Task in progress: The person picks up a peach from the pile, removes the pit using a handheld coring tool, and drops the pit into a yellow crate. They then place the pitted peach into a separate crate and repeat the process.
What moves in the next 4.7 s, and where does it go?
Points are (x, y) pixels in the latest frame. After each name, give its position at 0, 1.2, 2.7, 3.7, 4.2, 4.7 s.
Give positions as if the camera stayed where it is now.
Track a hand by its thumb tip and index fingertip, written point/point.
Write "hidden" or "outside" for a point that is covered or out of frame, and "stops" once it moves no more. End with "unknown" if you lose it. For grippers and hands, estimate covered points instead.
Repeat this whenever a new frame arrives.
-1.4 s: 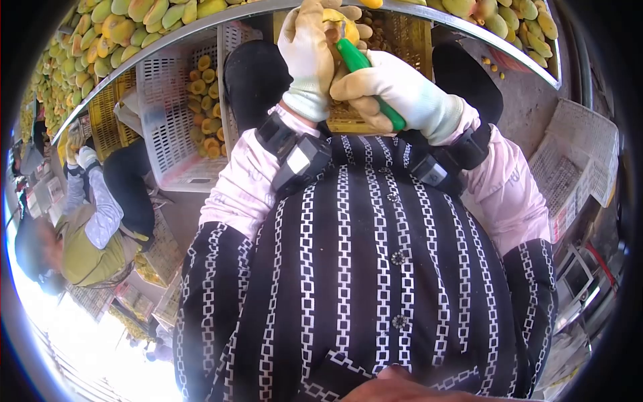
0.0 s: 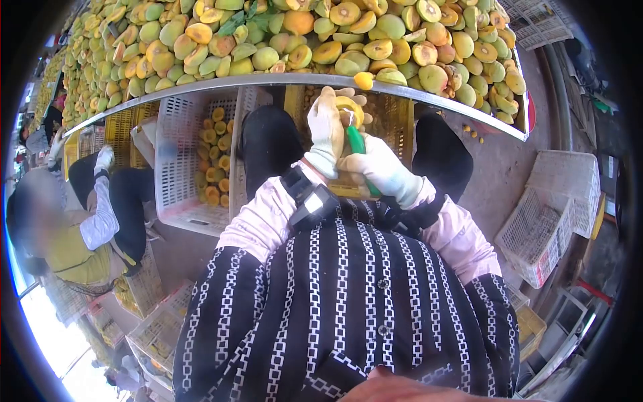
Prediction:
green-handled coring tool: (357, 143) (357, 161) (384, 149) (370, 145) (375, 139) (363, 138)
yellow peach half: (348, 112) (307, 176) hidden hidden hidden hidden
green-yellow peach half: hidden hidden hidden (316, 93) (337, 117) (340, 144)
left hand: (326, 87)/(349, 93) (295, 181)/(304, 142) (340, 83)/(338, 63) (301, 102)/(305, 75) (312, 119)/(327, 93) (327, 125)/(355, 109)
right hand: (343, 166)/(345, 162) (344, 177)/(355, 151) (381, 163)/(386, 145) (361, 168)/(367, 132) (362, 157)/(365, 132) (348, 153)/(352, 133)

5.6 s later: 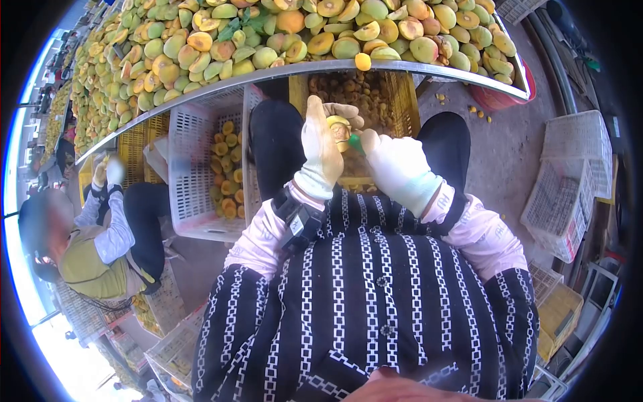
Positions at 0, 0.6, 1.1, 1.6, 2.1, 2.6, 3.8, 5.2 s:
green-handled coring tool: (355, 141) (350, 155) (386, 120) (365, 133) (381, 142) (391, 138) (370, 129) (344, 150)
green-yellow peach half: (338, 134) (336, 138) (322, 99) hidden hidden hidden hidden hidden
yellow peach half: hidden hidden hidden hidden hidden (263, 52) (341, 119) (334, 126)
left hand: (310, 97)/(347, 109) (324, 96)/(348, 121) (290, 71)/(327, 81) (234, 93)/(226, 85) (283, 56)/(262, 58) (272, 54)/(250, 49) (316, 95)/(336, 89) (317, 98)/(340, 109)
right hand: (371, 153)/(371, 141) (349, 182)/(350, 168) (374, 135)/(382, 136) (365, 143)/(373, 136) (379, 150)/(388, 143) (389, 151)/(392, 141) (371, 142)/(377, 118) (342, 167)/(347, 151)

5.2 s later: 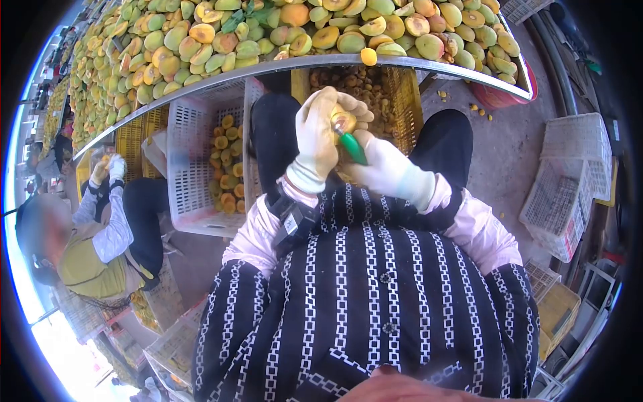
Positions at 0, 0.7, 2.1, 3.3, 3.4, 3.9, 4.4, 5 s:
green-handled coring tool: (351, 145) (368, 127) (363, 134) (345, 140) (351, 134) (380, 127) (404, 121) (388, 118)
yellow peach half: (342, 121) (356, 100) (323, 114) (333, 117) (335, 119) (357, 114) (346, 95) hidden
left hand: (324, 91)/(347, 103) (337, 86)/(345, 73) (295, 93)/(329, 89) (320, 89)/(342, 103) (326, 89)/(343, 105) (358, 84)/(372, 105) (333, 72)/(356, 82) (216, 110)/(204, 100)
right hand: (348, 162)/(354, 145) (356, 140)/(369, 126) (374, 151)/(363, 118) (352, 154)/(340, 121) (352, 154)/(344, 120) (380, 139)/(368, 119) (400, 128)/(396, 101) (388, 137)/(385, 110)

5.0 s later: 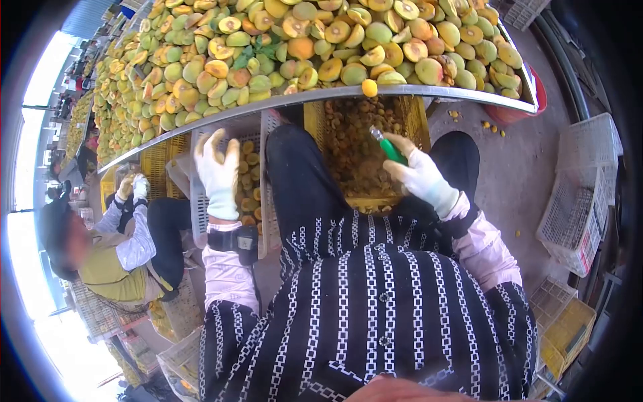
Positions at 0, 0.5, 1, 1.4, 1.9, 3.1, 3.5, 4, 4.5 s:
green-handled coring tool: (388, 148) (412, 166) (364, 164) (380, 167) (383, 175) (366, 169) (371, 173) (365, 165) (378, 126)
green-yellow peach half: hidden (308, 68) (291, 127) (358, 147) (356, 161) (354, 159) (355, 160) (351, 149) (358, 140)
green leaf sprig: hidden hidden (262, 129) (322, 137) (350, 140) hidden hidden (369, 140) (341, 156)
left hand: (232, 143)/(220, 133) (316, 76)/(307, 62) (260, 107)/(296, 91) (331, 120)/(356, 116) (343, 131)/(370, 133) (346, 132)/(365, 145) (346, 130)/(368, 147) (336, 126)/(359, 131) (347, 130)/(365, 125)
right hand: (387, 167)/(385, 140) (411, 183)/(414, 151) (366, 180)/(359, 143) (390, 178)/(379, 151) (392, 192)/(370, 159) (379, 185)/(373, 159) (373, 195)/(375, 184) (372, 181)/(378, 170) (369, 144)/(371, 114)

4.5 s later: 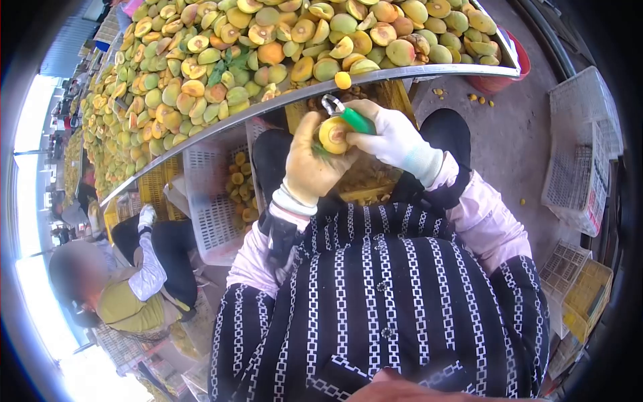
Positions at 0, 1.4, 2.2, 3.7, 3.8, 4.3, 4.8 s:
green-handled coring tool: (353, 118) (357, 159) (354, 161) (377, 145) (355, 147) (362, 147) (375, 128)
green-yellow peach half: (336, 135) (337, 148) (338, 145) (327, 127) (332, 128) (321, 127) (275, 130)
green leaf sprig: (321, 154) (339, 164) hidden (325, 146) (330, 143) (327, 148) (351, 112)
left hand: (323, 127)/(341, 119) (306, 130)/(339, 122) (322, 116)/(349, 128) (312, 117)/(327, 110) (311, 119)/(326, 111) (300, 121)/(325, 110) (288, 133)/(274, 123)
right hand: (347, 137)/(345, 106) (367, 171)/(366, 154) (361, 183)/(359, 176) (378, 155)/(372, 132) (368, 157)/(354, 130) (364, 153)/(355, 128) (364, 147)/(365, 129)

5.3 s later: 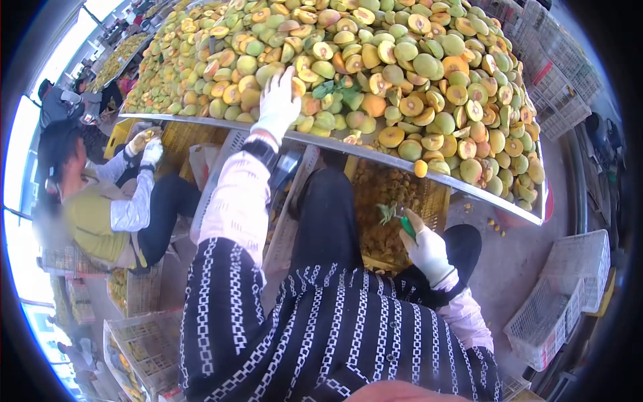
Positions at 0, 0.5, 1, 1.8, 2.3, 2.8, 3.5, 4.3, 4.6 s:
green-handled coring tool: (407, 224) (410, 219) (421, 239) (395, 255) (406, 249) (415, 241) (412, 239) stops
large orange peach half: hidden (288, 98) (404, 212) (389, 244) (390, 228) (400, 220) (387, 189) hidden hidden
left hand: (294, 97)/(289, 71) (293, 100)/(292, 89) (389, 183)/(420, 189) (406, 213)/(409, 245) (398, 201)/(407, 220) (407, 194)/(419, 219) (381, 167)/(397, 176) (290, 93)/(267, 81) (254, 93)/(261, 86)
right hand: (405, 235)/(411, 213) (412, 231)/(413, 208) (423, 258)/(427, 234) (402, 280)/(400, 249) (406, 267)/(401, 238) (418, 255)/(407, 227) (426, 245)/(421, 221) (410, 249)/(409, 226) (412, 247)/(415, 222)

